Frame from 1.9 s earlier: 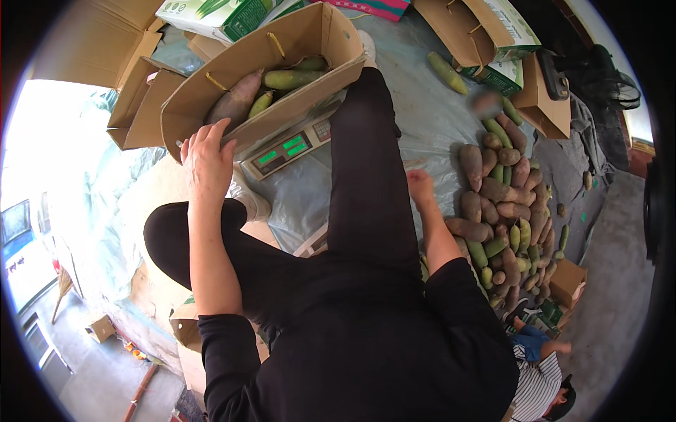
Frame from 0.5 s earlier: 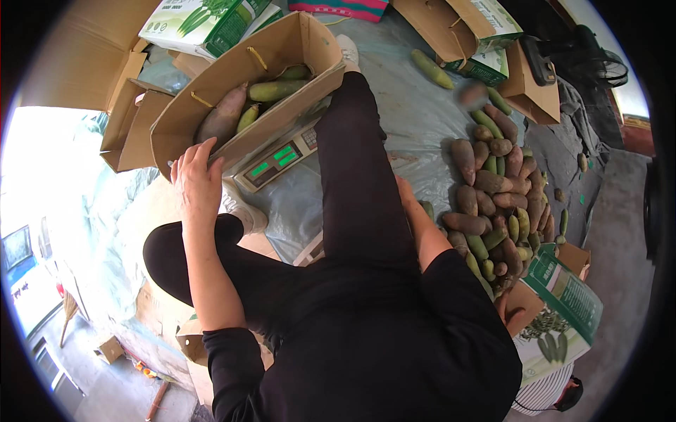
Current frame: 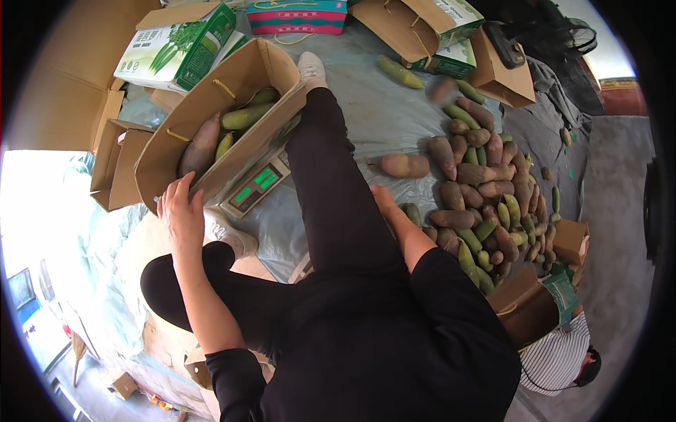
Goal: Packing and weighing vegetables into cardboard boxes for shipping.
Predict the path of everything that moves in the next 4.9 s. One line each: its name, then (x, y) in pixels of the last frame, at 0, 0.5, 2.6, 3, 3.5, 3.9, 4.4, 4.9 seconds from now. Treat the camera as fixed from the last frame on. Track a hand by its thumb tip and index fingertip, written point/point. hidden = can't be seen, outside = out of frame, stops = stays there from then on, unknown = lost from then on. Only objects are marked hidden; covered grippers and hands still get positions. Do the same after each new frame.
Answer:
cardboard box with yellow handles: (220, 124) (220, 124) (220, 124) (220, 124) (223, 130) (222, 131) (214, 136) (178, 162)
right hand: (363, 195)/(364, 195) (372, 189)/(373, 187) (377, 90)/(374, 83) (314, 50)/(317, 41) (297, 56)/(300, 49) (294, 60)/(295, 52) (293, 59)/(287, 59) (219, 84)/(216, 76)

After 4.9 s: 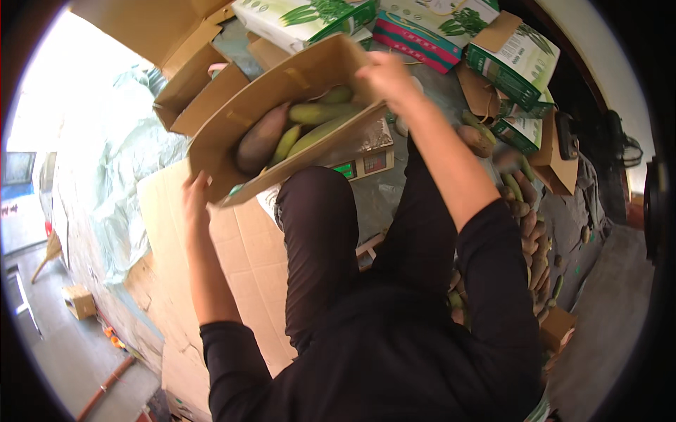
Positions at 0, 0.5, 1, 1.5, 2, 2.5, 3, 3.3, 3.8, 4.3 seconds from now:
cardboard box with yellow handles: (287, 121) (196, 274) (244, 323) (270, 329) (270, 329) hidden hidden hidden hidden hidden
green and white carton with yellow handles: hidden (545, 392) (545, 392) (545, 392) (545, 392) (545, 197) (546, 188) (540, 189) (541, 211) (540, 220)
left hand: (204, 171)/(207, 175) (170, 318)/(176, 322) (176, 330)/(177, 328) (164, 253)/(158, 243) (314, 152)/(323, 136) (299, 146)/(305, 130) (316, 146)/(320, 130) (320, 149)/(323, 133) stops
right hand: (358, 73)/(354, 65) (213, 207)/(209, 195) (237, 276)/(237, 273) (212, 246)/(204, 237) (461, 167)/(456, 156) (494, 196)/(497, 190) (470, 167)/(470, 157) (462, 174)/(463, 165) (486, 222)/(485, 215) (552, 252)/(558, 242)

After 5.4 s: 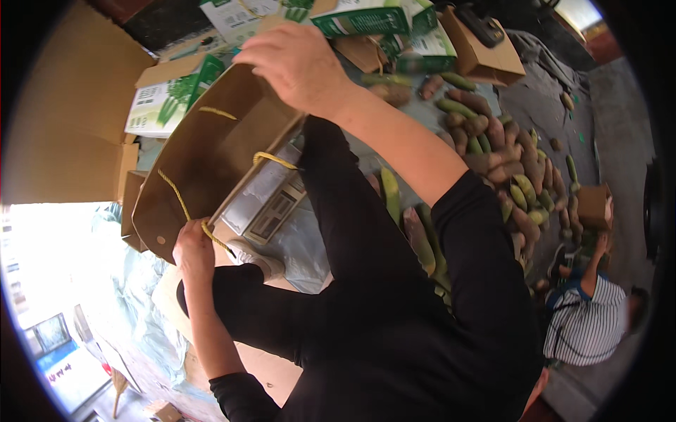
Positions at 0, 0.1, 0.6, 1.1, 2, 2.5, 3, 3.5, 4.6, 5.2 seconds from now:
green and white carton with yellow handles: (217, 164) (231, 160) (250, 163) (239, 158) (204, 186) (232, 149) (249, 161) (259, 156) (215, 170) (247, 166)
dark green radish: hidden hidden hidden (426, 220) (239, 115) hidden hidden hidden (222, 201) (222, 201)
green radish: hidden hidden hidden hidden hidden (483, 198) (483, 198) (488, 200) (316, 102) hidden
left hand: (203, 230)/(207, 222) (208, 231)/(209, 226) (219, 231)/(214, 231) (226, 219)/(218, 202) (225, 226)/(223, 209) (213, 230)/(215, 213) (216, 227)/(219, 213) stops
right hand: (261, 71)/(243, 66) (317, 76)/(307, 65) (422, 216)/(426, 213) (418, 259)/(424, 238) (234, 141)/(225, 102) (215, 189)/(207, 173) (409, 178)/(410, 169) (479, 196)/(493, 205) (397, 130)/(383, 99) (266, 124)/(262, 110)

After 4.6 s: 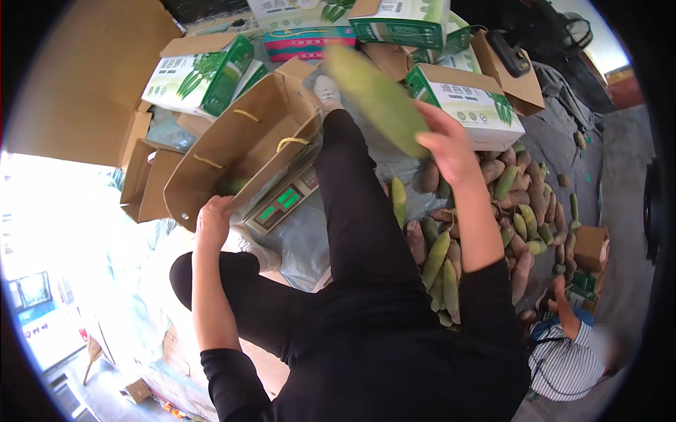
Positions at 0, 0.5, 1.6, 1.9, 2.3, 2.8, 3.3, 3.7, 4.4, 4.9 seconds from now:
green radish with long root: (435, 260) (435, 260) (433, 266) (435, 255) (455, 155) (252, 143) (242, 160) (236, 171) (236, 171) hidden
green radish: (487, 245) (487, 245) (487, 245) (487, 245) (487, 245) (487, 245) (487, 245) (487, 245) (486, 243) (481, 211)
right hand: (429, 143)/(419, 111) (298, 113)/(296, 98) (442, 227)/(441, 232) (443, 221)/(437, 229) (467, 149)/(456, 153) (264, 101)/(255, 116) (364, 118)/(363, 112) (469, 220)/(477, 219) (468, 251)/(478, 259) (469, 227)/(473, 223)

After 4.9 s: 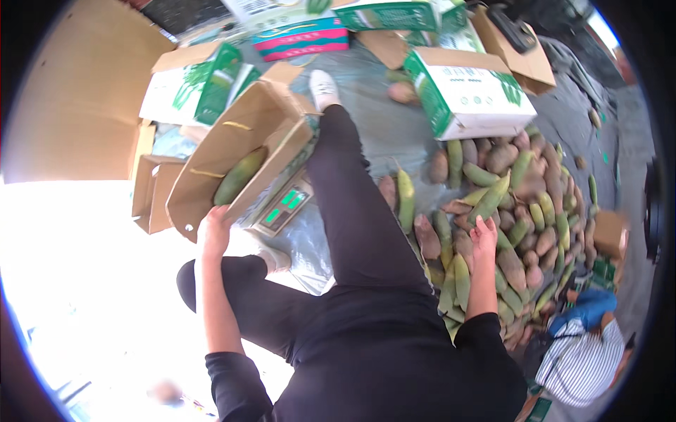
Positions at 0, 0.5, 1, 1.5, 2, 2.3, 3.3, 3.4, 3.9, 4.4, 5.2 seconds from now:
green radish: (489, 199) (315, 108) (245, 160) (248, 153) stops
green radish with long root: (477, 195) (477, 195) (477, 195) (477, 195) (477, 195) (486, 194) (440, 164) (417, 145) (226, 147) (253, 165) (253, 165)
right hand: (478, 217)/(483, 212) (370, 145)/(361, 103) (263, 145)/(253, 141) (389, 140)/(386, 130) (461, 201)/(460, 202) (464, 193)/(460, 194) (461, 194)/(455, 191) (444, 184)/(437, 180) (256, 153)/(262, 157) (381, 127)/(375, 119) (420, 207)/(423, 201)

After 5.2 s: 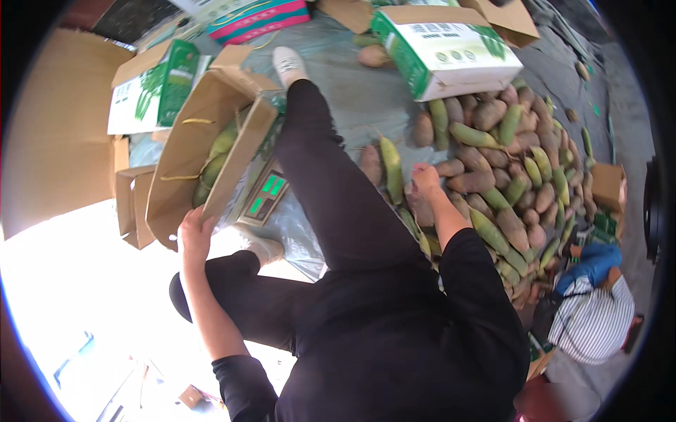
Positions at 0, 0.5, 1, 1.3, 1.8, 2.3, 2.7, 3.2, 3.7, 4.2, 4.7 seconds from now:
light green radish: (392, 169) (390, 161) (402, 153) (368, 77) (190, 146) (224, 146) stops
green radish: hidden hidden hidden hidden hidden hidden hidden (477, 204) (479, 217) (474, 200) (366, 70)
left hand: (211, 220)/(208, 205) (215, 221)/(210, 206) (215, 220)/(207, 204) (215, 221)/(207, 206) (216, 221)/(209, 205) (206, 222)/(200, 204) (199, 218)/(195, 203) (197, 214)/(193, 202) (203, 214)/(198, 203) (204, 216)/(197, 204) (208, 219)/(201, 209)
right hand: (413, 173)/(415, 167) (389, 165)/(400, 151) (399, 158)/(411, 139) (369, 90)/(388, 50) (206, 143)/(180, 120) (409, 139)/(410, 129) (443, 206)/(444, 204) (473, 213)/(477, 204) (482, 226)/(488, 214) (470, 211)/(480, 190) (372, 87)/(396, 40)

